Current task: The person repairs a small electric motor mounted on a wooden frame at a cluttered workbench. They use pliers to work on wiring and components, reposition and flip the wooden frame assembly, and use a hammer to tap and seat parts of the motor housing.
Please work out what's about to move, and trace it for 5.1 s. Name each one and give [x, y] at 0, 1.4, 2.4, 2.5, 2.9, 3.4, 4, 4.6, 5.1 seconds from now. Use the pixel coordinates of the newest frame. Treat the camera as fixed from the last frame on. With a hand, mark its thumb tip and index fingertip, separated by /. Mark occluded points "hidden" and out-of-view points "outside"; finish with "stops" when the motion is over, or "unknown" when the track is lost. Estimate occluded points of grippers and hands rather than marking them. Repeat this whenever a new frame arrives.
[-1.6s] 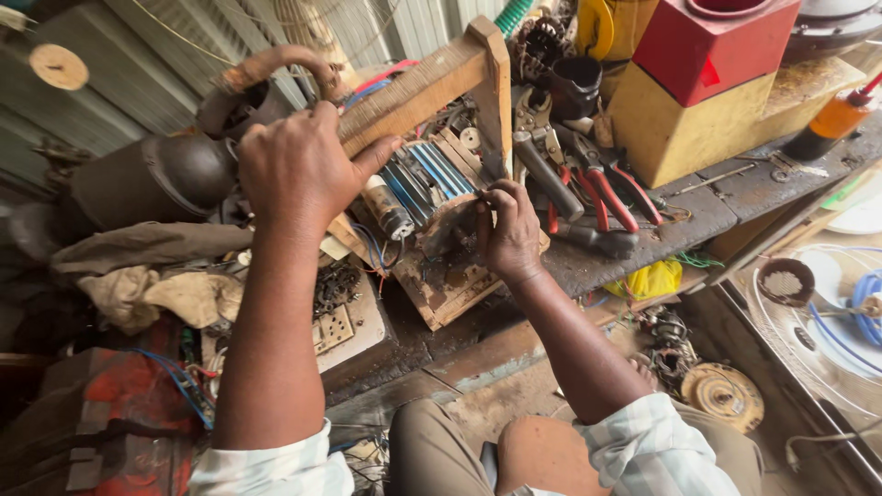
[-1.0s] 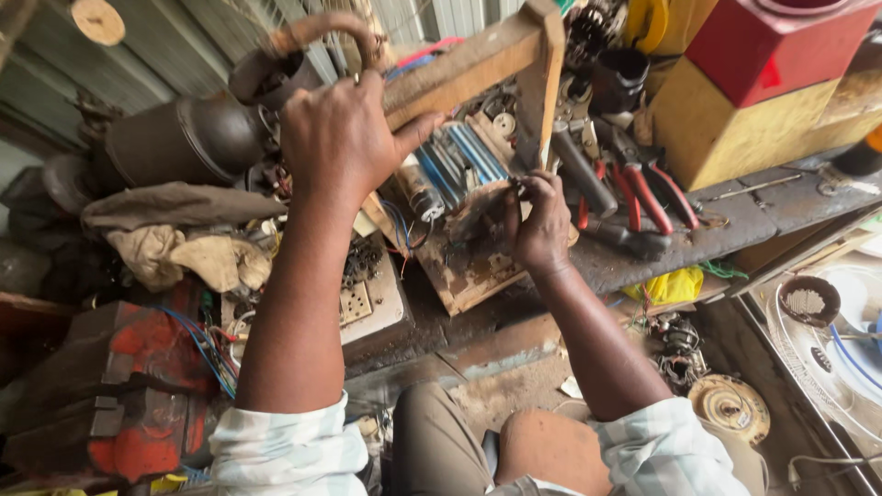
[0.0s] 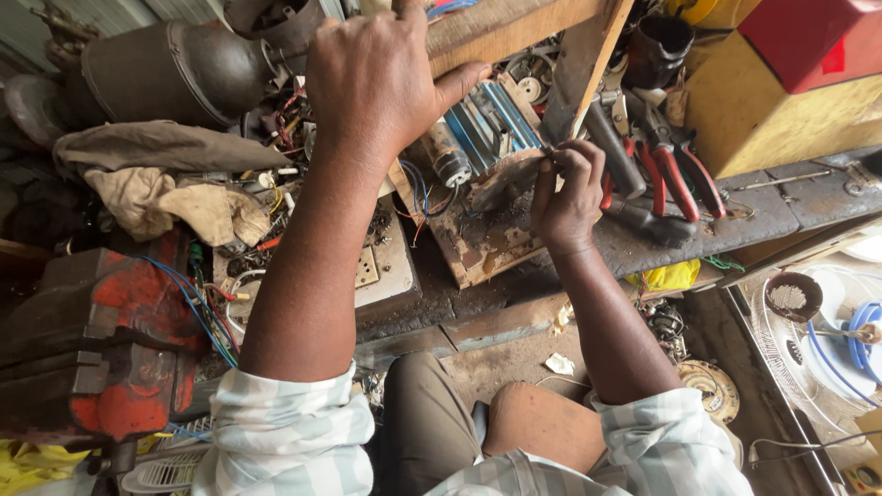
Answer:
blue pump motor on wooden frame: [485, 127] [484, 130] [493, 126] [493, 125] [495, 121] [512, 122] [543, 108] [531, 127] [484, 125]
left hand: [483, 69]/[403, 4] [494, 65]/[412, 14] [508, 67]/[429, 49] [509, 67]/[431, 47] [517, 57]/[443, 48] [546, 26]/[476, 19] [561, 24]/[509, 12] [537, 45]/[470, 30] [472, 73]/[393, 15]
right hand: [550, 158]/[559, 151] [551, 160]/[563, 150] [560, 156]/[571, 148] [561, 156]/[571, 147] [563, 153]/[576, 145] [578, 148]/[593, 144] [585, 144]/[604, 141] [590, 151]/[593, 156] [678, 243]/[686, 231]

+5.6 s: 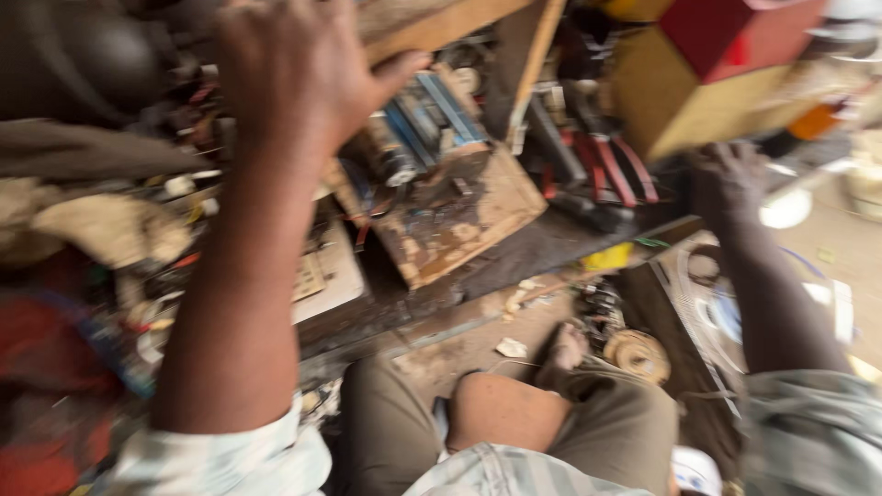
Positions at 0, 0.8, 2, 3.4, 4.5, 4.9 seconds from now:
thin metal rod: [625, 227] [514, 323] [433, 248] stops
left hand: [412, 61]/outside [460, 140]/[399, 76] [444, 267]/[443, 257] [428, 245]/[434, 247] [417, 244]/[429, 250] [424, 255]/[433, 257]
right hand: [695, 173]/[688, 161] [522, 340]/[519, 330] [460, 292]/[451, 285] [435, 257]/[443, 258] [433, 249]/[440, 250] [440, 243]/[442, 246]

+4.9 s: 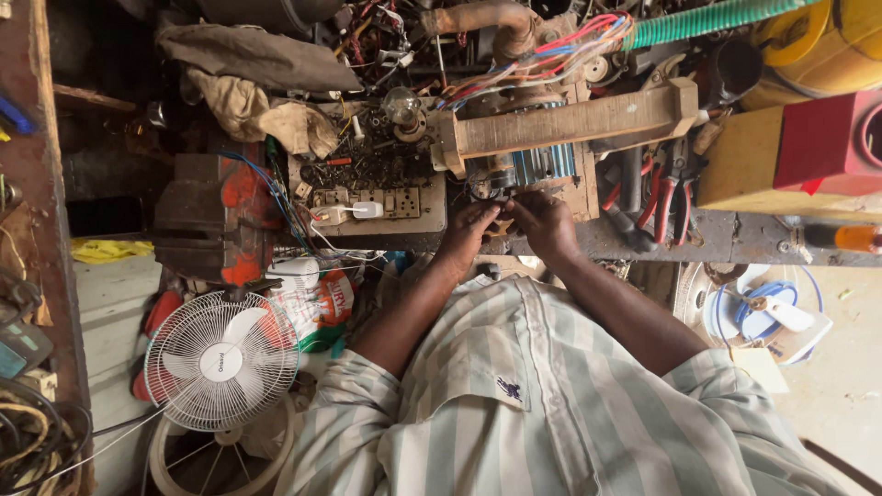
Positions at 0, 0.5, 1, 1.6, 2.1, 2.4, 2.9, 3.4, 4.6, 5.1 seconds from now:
blue pump motor on wooden frame: [537, 149] [537, 149] [537, 149] [537, 149] [543, 148] [541, 138] [539, 121] [536, 111] stops
left hand: [495, 208]/[501, 208] [421, 198]/[428, 191] [419, 140]/[427, 139] [440, 118]/[445, 98] [476, 137]/[486, 125] [490, 142]/[524, 105] [503, 126]/[533, 77] [504, 120]/[531, 71] stops
right hand: [510, 205]/[511, 203] [524, 207]/[525, 201] [531, 231]/[527, 233] [519, 240]/[516, 238] [517, 244]/[511, 246] [516, 246]/[511, 247] [514, 244]/[515, 244] [511, 238]/[516, 237] [509, 237]/[510, 233] [510, 229]/[513, 224]

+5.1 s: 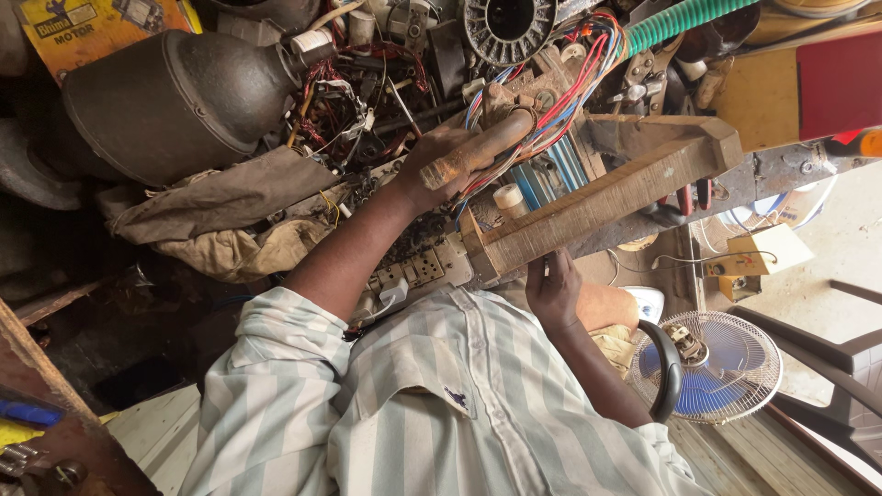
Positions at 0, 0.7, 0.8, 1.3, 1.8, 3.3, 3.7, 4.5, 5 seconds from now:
blue pump motor on wooden frame: [551, 175] [551, 174] [552, 175] [550, 175] [549, 173] [551, 183] [568, 186] [557, 194] [580, 210]
green ribbed hose: [686, 17] [686, 17] [686, 17] [686, 17] [686, 17] [686, 17] [686, 17] outside outside
left hand: [507, 164]/[524, 115] [506, 171]/[522, 117] [506, 173]/[523, 118] [508, 170]/[523, 119] [492, 174]/[479, 157] [423, 149]/[401, 121] [472, 126]/[401, 105] [491, 132]/[436, 127] [517, 175]/[466, 169]
right hand: [536, 253]/[538, 247] [536, 253]/[532, 251] [534, 254]/[534, 251] [538, 253]/[536, 250] [537, 252]/[541, 250] [714, 170]/[738, 156] [763, 96]/[775, 60] outside outside

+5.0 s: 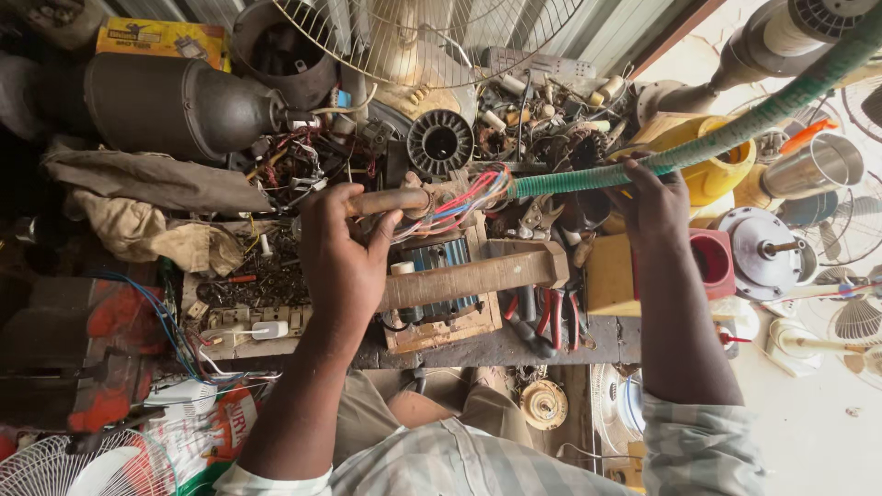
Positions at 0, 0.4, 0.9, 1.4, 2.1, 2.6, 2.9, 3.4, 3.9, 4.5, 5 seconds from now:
blue pump motor on wooden frame: [441, 259] [438, 261] [439, 284] [471, 314] [492, 305] [493, 286] [478, 297] [420, 297] [386, 299] [417, 311] [477, 299]
dark metal hammer: [526, 310] [526, 310] [526, 310] [526, 310] [526, 310] [526, 310] [526, 310] [526, 310] [526, 310] [562, 250] [584, 214]
green ribbed hose: [703, 147] [567, 151] stops
left hand: [398, 212]/[357, 184] [409, 225]/[369, 198] [410, 261]/[370, 241] [343, 243]/[310, 223] [374, 271]/[382, 268] [356, 249]/[360, 247] [335, 267]/[344, 254] [312, 252]/[291, 264] [300, 250]/[275, 251] [327, 256]/[300, 262] [376, 246]/[336, 251]
right hand: [633, 165]/[638, 154] [625, 192]/[665, 164] [471, 345]/[468, 312] [514, 367]/[497, 338] [542, 358]/[528, 336] [549, 343]/[532, 320] [535, 354]/[521, 338] [497, 366]/[488, 351] [543, 349]/[561, 324] [547, 251]/[548, 254] [561, 237]/[585, 228]

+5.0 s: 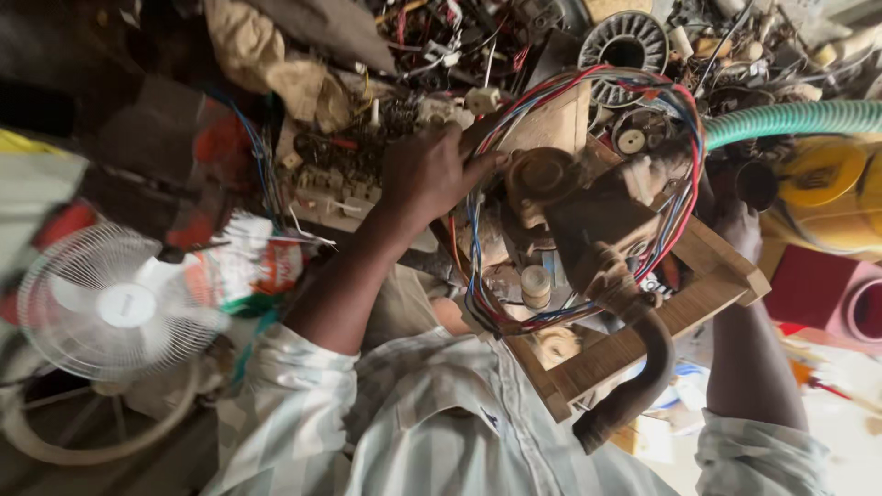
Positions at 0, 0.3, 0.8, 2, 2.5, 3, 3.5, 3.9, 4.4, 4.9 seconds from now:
blue pump motor on wooden frame: [586, 255] [589, 252] [586, 246] [612, 260] [602, 263] [606, 259] [600, 267] stops
dark metal hammer: [719, 193] [760, 186] [795, 235] [605, 366] [637, 353] [673, 308] [649, 309] [581, 355] [674, 279] [728, 268]
left hand: [503, 159]/[453, 147] [507, 157]/[456, 144] [511, 154]/[462, 142] [521, 202]/[500, 181] [524, 212]/[499, 194] [525, 220]/[502, 194] [526, 221]/[502, 195] [521, 220]/[497, 201] [517, 222]/[492, 207] [515, 224]/[490, 205]
right hand: [684, 211]/[716, 210] [734, 213]/[752, 182] [792, 283]/[790, 277] [576, 429]/[622, 391] [589, 421]/[650, 368] [646, 406]/[697, 346] [639, 371]/[679, 325] [573, 428]/[600, 380] [645, 387]/[684, 302] [657, 367]/[676, 266]

